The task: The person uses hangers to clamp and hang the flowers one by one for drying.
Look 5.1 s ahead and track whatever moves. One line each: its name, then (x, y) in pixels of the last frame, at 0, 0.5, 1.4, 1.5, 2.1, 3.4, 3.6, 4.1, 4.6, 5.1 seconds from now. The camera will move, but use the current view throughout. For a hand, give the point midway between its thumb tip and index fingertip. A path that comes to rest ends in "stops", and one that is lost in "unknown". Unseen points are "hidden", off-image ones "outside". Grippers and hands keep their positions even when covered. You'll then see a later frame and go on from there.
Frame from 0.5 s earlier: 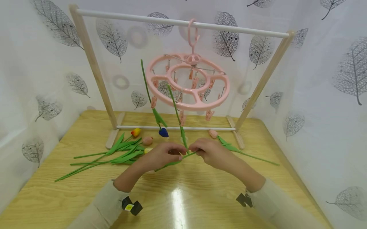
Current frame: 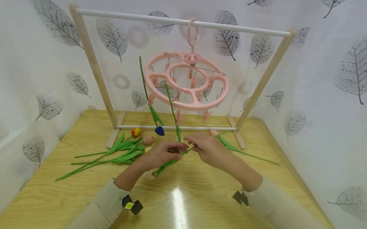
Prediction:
white tulip: (179, 156) (182, 141) (185, 137) (186, 137) (181, 132) (175, 129) (173, 127) stops
left hand: (185, 152) (183, 141) (185, 141) (185, 141) (181, 138) (175, 133) (173, 132) stops
right hand: (188, 145) (197, 126) (190, 115) (190, 115) (207, 105) (200, 109) (194, 109) (186, 109) (186, 108) (194, 120)

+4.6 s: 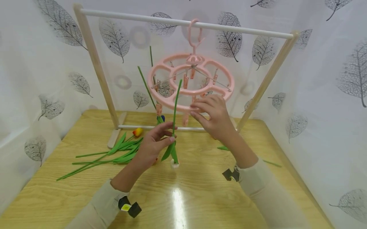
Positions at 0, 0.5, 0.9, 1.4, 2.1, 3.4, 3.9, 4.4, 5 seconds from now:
white tulip: (174, 127) (175, 127) (176, 128) (174, 127) (184, 120) (185, 123) stops
left hand: (174, 132) (175, 132) (176, 132) (175, 131) (184, 124) (185, 127) (185, 128) (174, 118) (169, 104)
right hand: (190, 110) (198, 122) (192, 124) (189, 121) (194, 118) (192, 119) (190, 118) stops

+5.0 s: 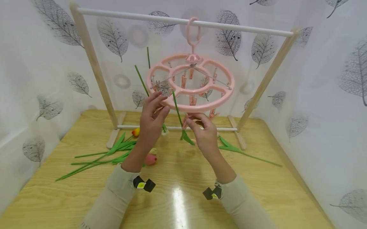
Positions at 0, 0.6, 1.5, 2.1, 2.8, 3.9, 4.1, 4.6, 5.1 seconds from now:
pale pink tulip: (241, 152) (241, 152) (241, 152) (241, 153) (240, 154) (213, 162) (207, 158) (200, 153) (197, 150)
left hand: (167, 103) (164, 102) (160, 101) (160, 101) (159, 99) (175, 123) (195, 143) (198, 147) (199, 146)
right hand: (186, 117) (192, 119) (249, 147) (253, 157) (252, 159) (226, 158) (220, 153) (210, 146) (211, 139)

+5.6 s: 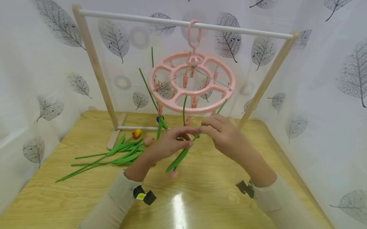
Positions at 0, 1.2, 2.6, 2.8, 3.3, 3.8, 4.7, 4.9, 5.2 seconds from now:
pale pink tulip: (194, 139) (200, 131) (195, 125) (194, 124) (189, 117) (184, 114) (181, 112) stops
left hand: (197, 137) (200, 133) (195, 128) (194, 128) (188, 122) (184, 119) (181, 117) stops
right hand: (204, 127) (209, 108) (228, 89) (225, 92) (214, 101) (202, 104) (211, 105) (204, 115) (191, 119)

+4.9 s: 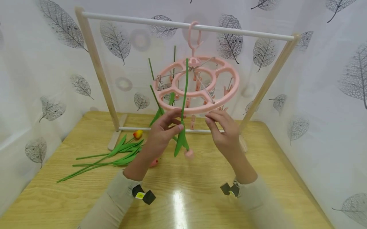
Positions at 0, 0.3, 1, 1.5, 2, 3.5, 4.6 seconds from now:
pale pink tulip: (183, 113) (183, 113) (182, 113) (183, 117) (188, 119) stops
left hand: (183, 119) (183, 119) (182, 119) (185, 125) (188, 128) (190, 129) (187, 126)
right hand: (206, 117) (192, 121) (193, 122) (198, 120) (198, 121) (197, 120) (196, 118)

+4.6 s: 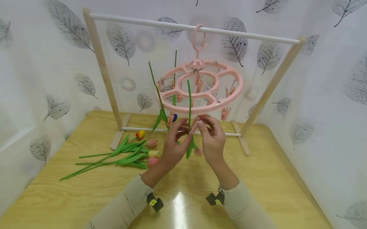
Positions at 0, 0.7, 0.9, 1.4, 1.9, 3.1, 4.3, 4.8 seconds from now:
deep pink tulip: (117, 163) (117, 163) (117, 163) (117, 163) (117, 163) (117, 163) (118, 163) (133, 167)
left hand: (190, 128) (189, 128) (188, 126) (173, 130) (144, 140) (97, 162) (97, 164) (121, 167)
right hand: (199, 119) (198, 120) (198, 120) (218, 116) (217, 108) (216, 110) stops

